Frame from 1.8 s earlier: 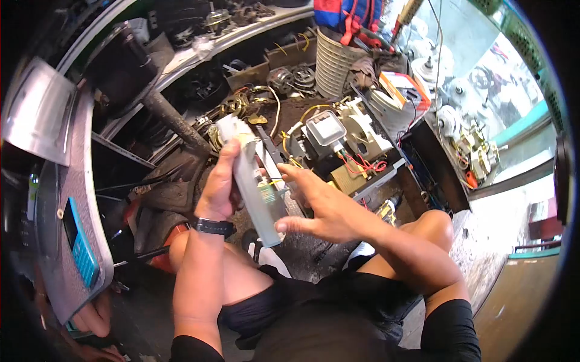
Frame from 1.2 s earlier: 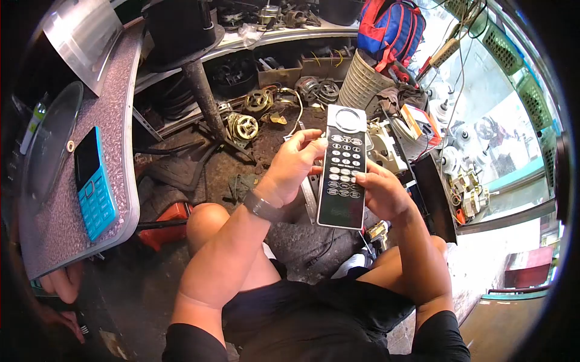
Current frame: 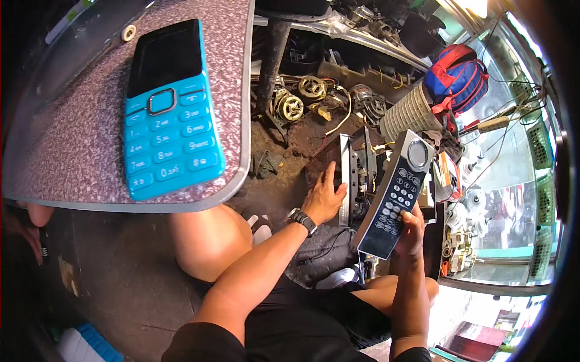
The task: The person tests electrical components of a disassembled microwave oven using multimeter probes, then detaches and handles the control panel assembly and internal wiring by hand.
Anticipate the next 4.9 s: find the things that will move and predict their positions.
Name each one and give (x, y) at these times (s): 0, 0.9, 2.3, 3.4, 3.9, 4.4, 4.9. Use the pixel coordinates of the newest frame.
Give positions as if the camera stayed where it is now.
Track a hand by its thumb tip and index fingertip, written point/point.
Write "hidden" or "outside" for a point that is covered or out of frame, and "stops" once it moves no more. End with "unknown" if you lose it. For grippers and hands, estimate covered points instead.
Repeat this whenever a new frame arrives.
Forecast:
microwave control panel: (397, 195) (399, 192) (374, 178) (363, 179) (366, 176) (367, 178) (360, 178)
disassembled microwave oven: (376, 181) (376, 181) (376, 181) (365, 190) (367, 190) (373, 189) (375, 190)
left hand: (346, 185)/(329, 164) (347, 214)/(329, 192) (339, 196)/(346, 169) (360, 165)/(361, 156) (355, 163)/(355, 161) (359, 164)/(360, 149) (345, 152)/(340, 150)
right hand: (408, 215)/(398, 187) (411, 208)/(398, 188) (367, 227)/(379, 209) (368, 220)/(372, 224) (372, 220)/(372, 222) (371, 221)/(370, 222) (367, 220)/(368, 219)

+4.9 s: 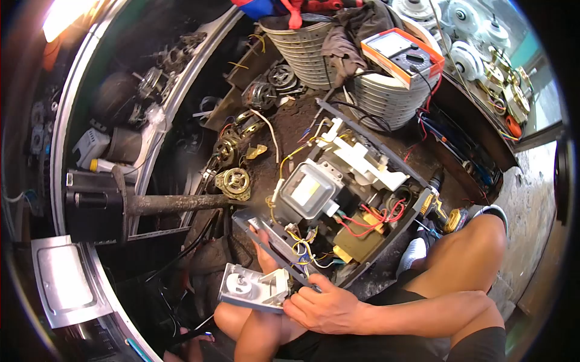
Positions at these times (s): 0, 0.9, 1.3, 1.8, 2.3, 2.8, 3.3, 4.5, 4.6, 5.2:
microwave control panel: (255, 289) (261, 273) (265, 272) (266, 272) (262, 272) (258, 278) (268, 275) (260, 283) (262, 285) (272, 299)
left hand: (259, 231)/(262, 220) (229, 272)/(258, 248) (226, 266)/(260, 242) (230, 265)/(251, 244) (231, 269)/(252, 244) (246, 273)/(253, 249) (241, 265)/(257, 246) (224, 274)/(251, 244) (226, 276)/(252, 246) (244, 289)/(233, 253)
right hand: (295, 311)/(299, 306) (350, 258)/(340, 243) (367, 253)/(351, 242) (367, 259)/(353, 245) (361, 264)/(347, 251) (345, 277)/(332, 267) (337, 279)/(330, 268) (278, 283)/(251, 253) (277, 284)/(248, 252) (262, 288)/(247, 266)

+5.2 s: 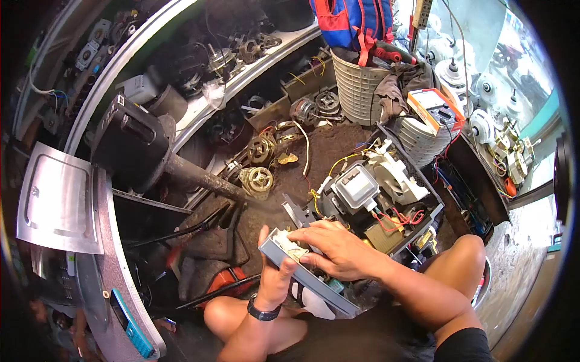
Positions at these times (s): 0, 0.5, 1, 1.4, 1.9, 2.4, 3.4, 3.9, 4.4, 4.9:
microwave control panel: (306, 274) (312, 281) (308, 281) (306, 278) (298, 276) (310, 277) (295, 259) (294, 236) (300, 260) (300, 260)
left hand: (285, 257)/(269, 229) (283, 258)/(276, 236) (263, 248)/(281, 232) (264, 237)/(292, 228) (266, 254)/(281, 234) (273, 248)/(285, 231) (260, 238)/(274, 233) (276, 264)/(293, 260) (302, 302)/(320, 291) (306, 301)/(340, 294)
right hand: (304, 259)/(293, 237) (305, 263)/(290, 246) (305, 259)/(291, 238) (313, 243)/(296, 215) (322, 249)/(309, 223) (319, 261)/(309, 230) (339, 239)/(328, 209) (322, 273)/(308, 231) (315, 249)/(302, 223) (356, 246)/(345, 214)

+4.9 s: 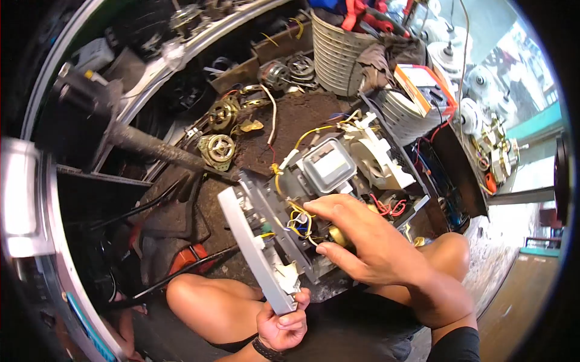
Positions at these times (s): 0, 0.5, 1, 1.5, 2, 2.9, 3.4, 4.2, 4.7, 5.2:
microwave control panel: (259, 249) (255, 247) (262, 244) (261, 238) (265, 238) (258, 239) (261, 237) stops
left hand: (268, 298)/(306, 290) (262, 288)/(295, 277) (275, 274)/(265, 253) (279, 268)/(264, 247) (287, 267)/(267, 248) (277, 267)/(260, 249) (281, 261)/(269, 243) (274, 263)/(269, 235) unknown
right hand: (327, 246)/(314, 205) (374, 227)/(365, 187) (373, 229)/(365, 191) (370, 228)/(361, 192) (371, 226)/(362, 191) (368, 227)/(359, 192) (372, 225)/(363, 191) (368, 229)/(363, 196) (363, 240)/(361, 213) (383, 233)/(377, 211)

